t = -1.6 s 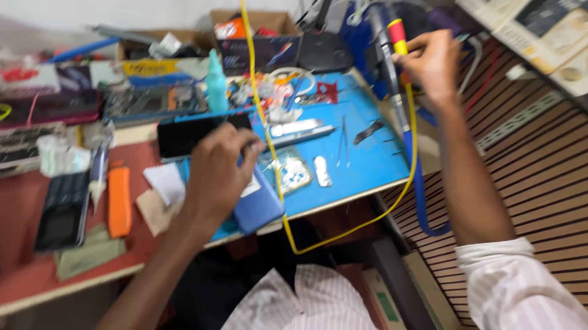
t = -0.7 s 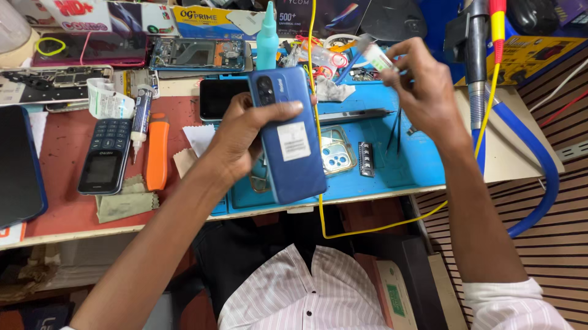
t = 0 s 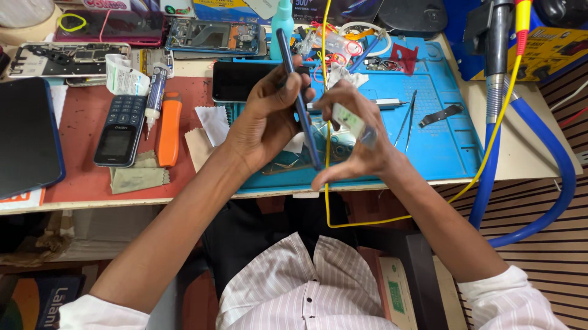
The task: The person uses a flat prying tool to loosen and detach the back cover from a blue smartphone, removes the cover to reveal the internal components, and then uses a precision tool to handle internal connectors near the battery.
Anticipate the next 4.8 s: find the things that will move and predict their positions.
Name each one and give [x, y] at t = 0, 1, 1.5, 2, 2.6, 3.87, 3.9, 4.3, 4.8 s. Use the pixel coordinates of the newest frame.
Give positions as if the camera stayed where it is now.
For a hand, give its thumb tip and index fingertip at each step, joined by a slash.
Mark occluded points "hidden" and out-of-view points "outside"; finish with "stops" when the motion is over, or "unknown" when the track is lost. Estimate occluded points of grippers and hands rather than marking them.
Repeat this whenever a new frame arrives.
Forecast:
blue smartphone: [300, 99] [279, 96] [271, 94] [269, 91] [266, 95] [276, 91] [276, 91] [270, 89] [269, 89]
flat prying tool with white and green label: [351, 122] [399, 82] [401, 90] [398, 92] [385, 106] [410, 73] [410, 76] [389, 88] [390, 93]
left hand: [292, 81]/[299, 63] [288, 110]/[282, 87] [284, 109]/[271, 82] [280, 104]/[268, 76] [270, 95]/[268, 82] [286, 92]/[283, 78] [285, 91]/[286, 80] [276, 90]/[275, 77] [275, 92]/[269, 82]
right hand: [311, 180]/[319, 104] [354, 96]/[353, 83] [357, 103]/[369, 91] [352, 104]/[360, 94] [341, 104]/[353, 103] [368, 87]/[371, 86] [364, 91]/[368, 87] [355, 107]/[356, 92] [350, 113]/[356, 103]

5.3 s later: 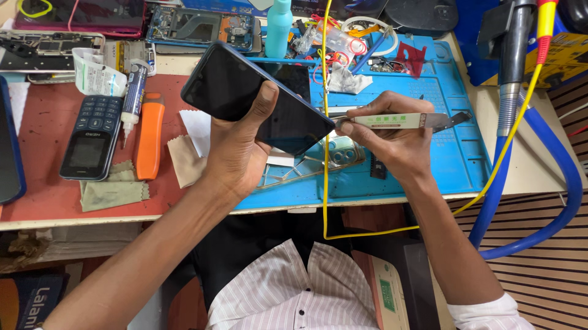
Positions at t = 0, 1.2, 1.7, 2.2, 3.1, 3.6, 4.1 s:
blue smartphone: [257, 99] [262, 101] [263, 100] [280, 108] [284, 139] stops
flat prying tool with white and green label: [391, 121] [373, 162] [371, 142] [383, 105] [388, 120] [378, 123] [379, 116]
left hand: [270, 95]/[260, 77] [286, 104]/[285, 91] [239, 77]/[250, 61] [269, 90]/[272, 75] [294, 107]/[288, 74] [293, 105]/[286, 76] [300, 108]/[293, 74]
right hand: [346, 124]/[355, 119] [327, 121]/[344, 129] [321, 120]/[338, 117] [319, 98]/[334, 99] [338, 103]/[339, 96] [326, 109]/[319, 85] [318, 106]/[326, 96]

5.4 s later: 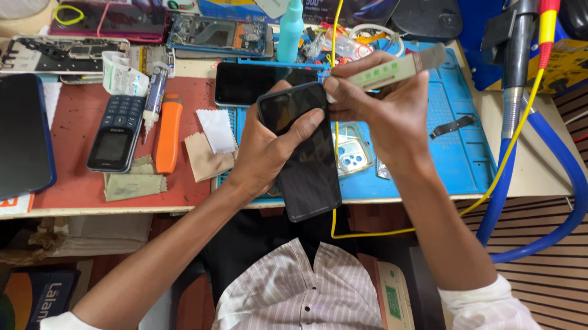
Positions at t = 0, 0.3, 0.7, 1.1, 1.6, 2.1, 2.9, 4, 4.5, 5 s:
blue smartphone: [300, 150] [293, 156] [291, 153] [294, 162] [296, 172] [293, 177] [292, 177] [291, 181] [303, 174] [282, 77]
flat prying tool with white and green label: [386, 72] [391, 72] [403, 93] [400, 100] [403, 108] [402, 109] [394, 138] [352, 142] [387, 97] [401, 148]
left hand: [321, 116]/[310, 116] [326, 129]/[318, 118] [320, 122]/[321, 106] [328, 138]/[329, 124] [340, 168]/[319, 147] [341, 169]/[322, 153] [338, 170]/[323, 155] [335, 176]/[331, 158] [350, 170]/[344, 149] [241, 56]/[255, 64]
right hand: [333, 80]/[339, 72] [347, 97]/[347, 85] [371, 92]/[363, 83] [366, 105]/[366, 94] [353, 121]/[361, 113] [347, 134]/[359, 125] [341, 133]/[355, 130] [317, 124]/[328, 121] [334, 109]/[349, 104] [355, 112]/[376, 122]

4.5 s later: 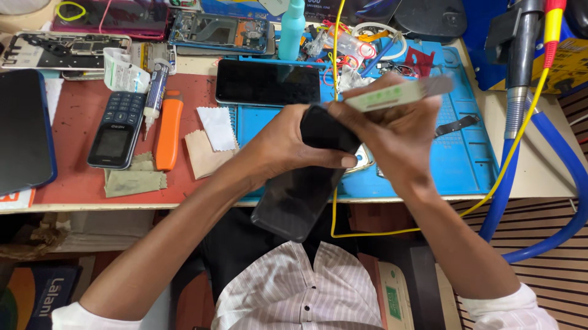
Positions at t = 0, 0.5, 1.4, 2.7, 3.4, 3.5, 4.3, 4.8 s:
blue smartphone: [305, 172] [286, 74] [268, 83] [256, 78] [267, 81] [267, 80] [267, 81] [284, 75]
flat prying tool with white and green label: [390, 95] [404, 147] [394, 114] [363, 150] [397, 103] [392, 104] [373, 131] [397, 97]
left hand: [353, 168]/[346, 148] [245, 53]/[258, 61] [293, 75]/[263, 70] [291, 78]/[238, 57] [295, 94]/[247, 64] [297, 97]/[248, 64] [301, 102]/[235, 48] [312, 107]/[261, 59]
right hand: [337, 107]/[352, 102] [358, 110]/[379, 120] [354, 112]/[361, 101] [330, 116]/[346, 128] [350, 115]/[352, 103] [347, 116]/[352, 104] [329, 121]/[345, 126] [382, 91]/[365, 99]

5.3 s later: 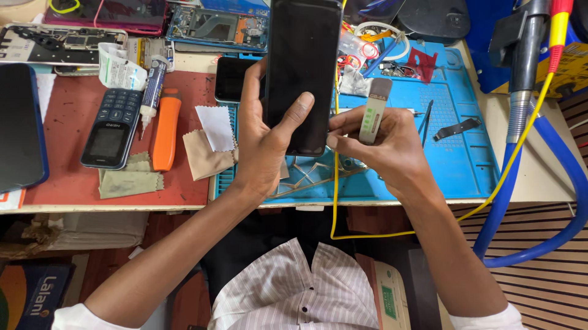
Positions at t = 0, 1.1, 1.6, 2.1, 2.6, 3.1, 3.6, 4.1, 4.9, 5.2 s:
blue smartphone: [301, 75] [298, 84] [270, 65] [272, 75] [270, 75] [259, 64] [262, 63] [264, 67] [230, 63] [212, 69]
flat prying tool with white and green label: [373, 114] [373, 119] [364, 122] [397, 100] [400, 127] [379, 158] [384, 155] [382, 148] [297, 169] [290, 122]
small white paper piece: [284, 169] [284, 169] [284, 169] [284, 169] [284, 169] [284, 169] [284, 169] [284, 169] [274, 170] [266, 144]
small SIM card tray: hidden [333, 139] [327, 149] [319, 162] stops
left hand: [311, 102]/[286, 60] [307, 99]/[283, 61] [276, 78]/[255, 55] [300, 97]/[259, 68] [297, 100]/[267, 66] [302, 81]/[267, 58] [302, 75]/[259, 44] [304, 73]/[272, 55] [257, 58]/[234, 48] [230, 58]/[218, 54]
right hand: [331, 141]/[334, 125] [335, 140]/[332, 132] [336, 142]/[340, 139] [393, 88]/[360, 95] [358, 128]/[362, 113] [341, 134]/[349, 125] [340, 125]/[352, 121] [334, 126]/[344, 124] [290, 179]/[274, 152] [272, 155]/[276, 126]

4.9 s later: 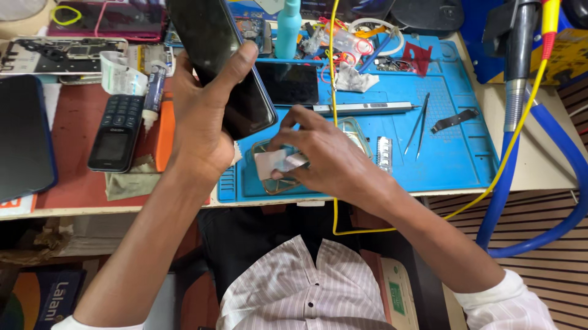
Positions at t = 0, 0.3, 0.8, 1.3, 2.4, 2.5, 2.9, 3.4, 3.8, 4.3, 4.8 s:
blue smartphone: [221, 60] [202, 66] [257, 82] [280, 80] [280, 89] [281, 87] [285, 106] [282, 100] [280, 104] [280, 100] [275, 98]
flat prying tool with white and green label: [292, 162] [284, 117] [348, 119] [442, 98] [373, 95] [375, 101] [414, 77] [368, 83] [417, 75] [398, 90] [414, 101]
yellow cable: [335, 233] [335, 233] [335, 233] [379, 220] [376, 231] stops
small white paper piece: [269, 164] [260, 139] [304, 160] stops
left hand: [246, 53]/[224, 46] [218, 54]/[208, 52] [275, 81]/[258, 73] [317, 93]/[281, 64] [300, 100]/[278, 70] [301, 108]/[276, 69] [309, 129]/[308, 93] [302, 110]/[291, 74] [302, 112]/[290, 76] [305, 118]/[291, 73] [295, 111]/[287, 75]
right hand: [286, 173]/[270, 147] [268, 150]/[270, 121] [315, 144]/[320, 116] [428, 119]/[444, 103] [332, 121]/[338, 115] [337, 115]/[344, 110] [389, 83]/[386, 73] [357, 104]/[363, 91] [397, 80]/[394, 84] [372, 99]/[362, 99] [368, 114]/[381, 96]

